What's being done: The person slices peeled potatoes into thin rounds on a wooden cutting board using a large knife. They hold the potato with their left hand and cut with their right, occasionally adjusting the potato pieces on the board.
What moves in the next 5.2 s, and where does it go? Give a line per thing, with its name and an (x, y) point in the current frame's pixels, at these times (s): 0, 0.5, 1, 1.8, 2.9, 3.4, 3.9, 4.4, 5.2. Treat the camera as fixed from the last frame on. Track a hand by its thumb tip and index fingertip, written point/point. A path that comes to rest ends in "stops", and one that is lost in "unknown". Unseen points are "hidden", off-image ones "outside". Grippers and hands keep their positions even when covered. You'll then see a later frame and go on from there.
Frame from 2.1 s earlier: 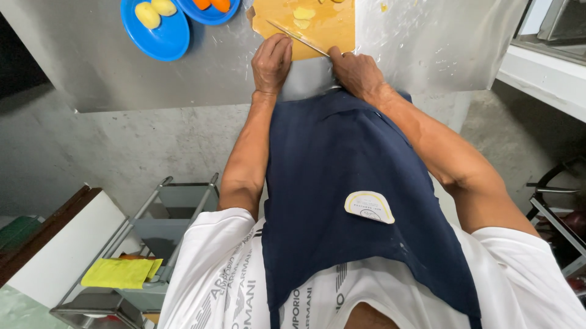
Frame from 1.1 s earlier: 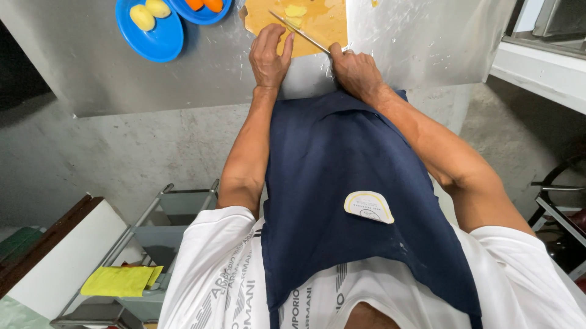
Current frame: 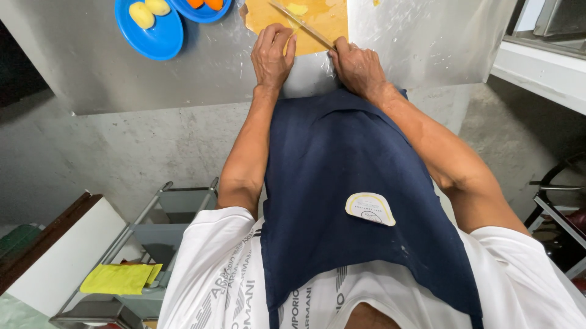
large kitchen knife: (319, 37) (328, 27) (332, 25) (333, 29) (313, 52) (318, 49) (317, 47) (313, 48) (309, 52)
peeled potato piece: (292, 37) (288, 37) (284, 34) (285, 35) (275, 53) (279, 46) (283, 39) (284, 37) (279, 36)
left hand: (292, 36)/(291, 32) (295, 40)/(290, 29) (294, 42)/(284, 9) (290, 30)/(287, 20) (282, 42)/(282, 38) (282, 36)/(282, 34) (280, 44)/(278, 45) (283, 44)/(284, 43) (279, 42)/(280, 38)
right hand: (332, 50)/(342, 51) (329, 45)/(337, 40) (333, 44)/(341, 41) (334, 47)/(342, 42) (330, 66)/(335, 64) (332, 63)/(336, 62) (331, 62)/(337, 60) (328, 64)/(333, 63) (329, 69)/(337, 68)

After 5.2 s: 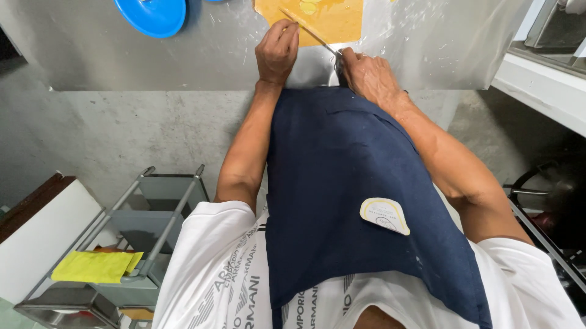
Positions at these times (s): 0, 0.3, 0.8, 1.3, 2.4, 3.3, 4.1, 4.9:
large kitchen knife: (324, 44) (324, 46) (324, 45) (323, 45) (322, 47) (316, 39) (329, 41) (375, 14)
peeled potato piece: (293, 24) (292, 24) (296, 24) (297, 27) (296, 25) (297, 26) hidden outside
left hand: (293, 30)/(295, 26) (293, 31)/(295, 26) (294, 32)/(296, 28) (296, 34)/(297, 30) (295, 34)/(298, 27) (297, 33)/(299, 30) (304, 23)/(300, 22) unknown
right hand: (344, 64)/(351, 63) (344, 63)/(351, 62) (347, 67)/(350, 64) (344, 65)/(346, 59) (344, 64)/(349, 60) (341, 54)/(344, 50) (334, 54)/(353, 23) (391, 43)/(407, 17)

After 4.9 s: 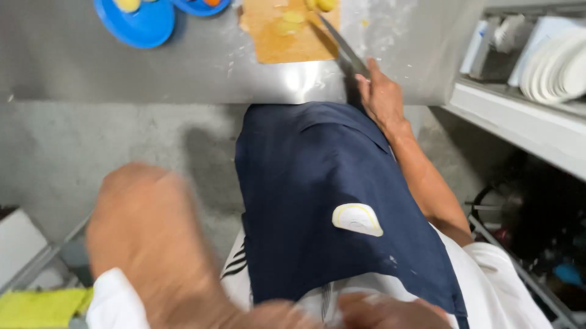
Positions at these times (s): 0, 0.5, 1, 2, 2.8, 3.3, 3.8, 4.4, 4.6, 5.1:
large kitchen knife: (351, 55) (357, 51) (360, 60) (347, 78) (305, 64) (304, 66) (296, 71) stops
peeled potato piece: hidden outside outside (256, 1) (259, 44) (260, 47) (263, 47) (260, 43) (263, 50) (268, 57)
right hand: (364, 78)/(377, 58) (354, 83)/(369, 65) (364, 84)/(373, 64) (357, 97)/(364, 80) (322, 78)/(326, 84) (318, 85)/(322, 90) (309, 87)/(314, 88) stops

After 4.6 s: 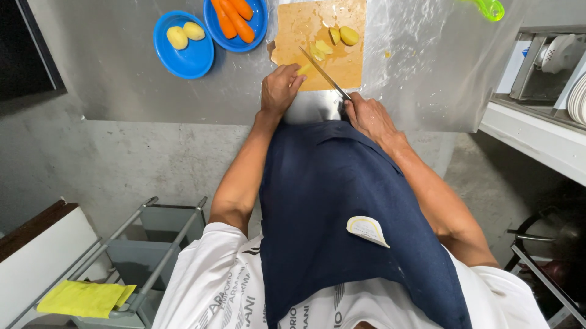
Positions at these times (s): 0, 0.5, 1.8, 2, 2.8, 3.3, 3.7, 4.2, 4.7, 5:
left hand: (305, 77)/(299, 67) (310, 88)/(301, 84) (245, 98)/(263, 93) (275, 134)/(284, 130) (283, 88)/(283, 80) (304, 78)/(298, 69) (304, 79)/(298, 66) (309, 81)/(304, 71) (308, 85)/(307, 77) (300, 81)/(293, 67)

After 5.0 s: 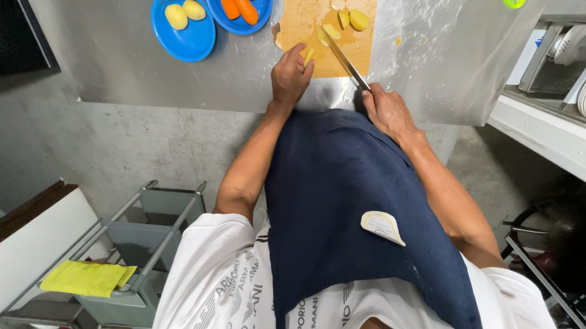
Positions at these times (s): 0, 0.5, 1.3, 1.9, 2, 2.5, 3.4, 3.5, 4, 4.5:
large kitchen knife: (353, 70) (340, 73) (337, 75) (336, 80) (335, 81) (332, 86) (329, 85) (329, 84) (328, 83) (325, 77)
peeled potato piece: (309, 57) (316, 56) (315, 57) (317, 57) (318, 58) stops
left hand: (311, 63)/(305, 47) (316, 65)/(311, 49) (317, 60)/(312, 52) (319, 63)/(313, 55) (320, 63)/(314, 55) (321, 66)/(317, 57) stops
right hand: (367, 95)/(368, 99) (355, 91)/(356, 97) (353, 95)/(355, 98) (348, 106)/(353, 107) (348, 109)/(351, 109) (342, 108)/(349, 109) (341, 106)/(345, 107) (340, 103)/(345, 104) (338, 103)/(345, 104) (333, 100)/(340, 99)

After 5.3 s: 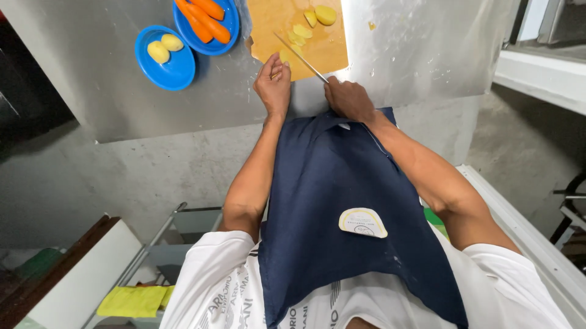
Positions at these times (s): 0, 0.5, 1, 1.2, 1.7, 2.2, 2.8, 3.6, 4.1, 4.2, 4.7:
large kitchen knife: (313, 69) (346, 46) (335, 56) (339, 61) (366, 57) (384, 57) (379, 58) (347, 66) (342, 70) stops
peeled potato piece: (284, 57) (287, 49) (286, 48) (299, 44) (313, 42) (317, 45) (321, 48) stops
left hand: (286, 65)/(279, 55) (293, 60)/(280, 47) (286, 60)/(283, 45) (305, 60)/(299, 47) (320, 50)/(318, 45) (334, 40)/(336, 40) (312, 54)/(317, 53) (309, 55)/(317, 45) (312, 57)/(317, 48) stops
right hand: (327, 88)/(336, 88) (359, 71)/(360, 62) (356, 82)/(355, 73) (357, 87)/(355, 80) (375, 88)/(376, 75) (390, 91)/(391, 79) (386, 91)/(389, 78) (365, 89)/(363, 80) (357, 94)/(358, 80) (358, 95)/(357, 80) (359, 97)/(362, 90)

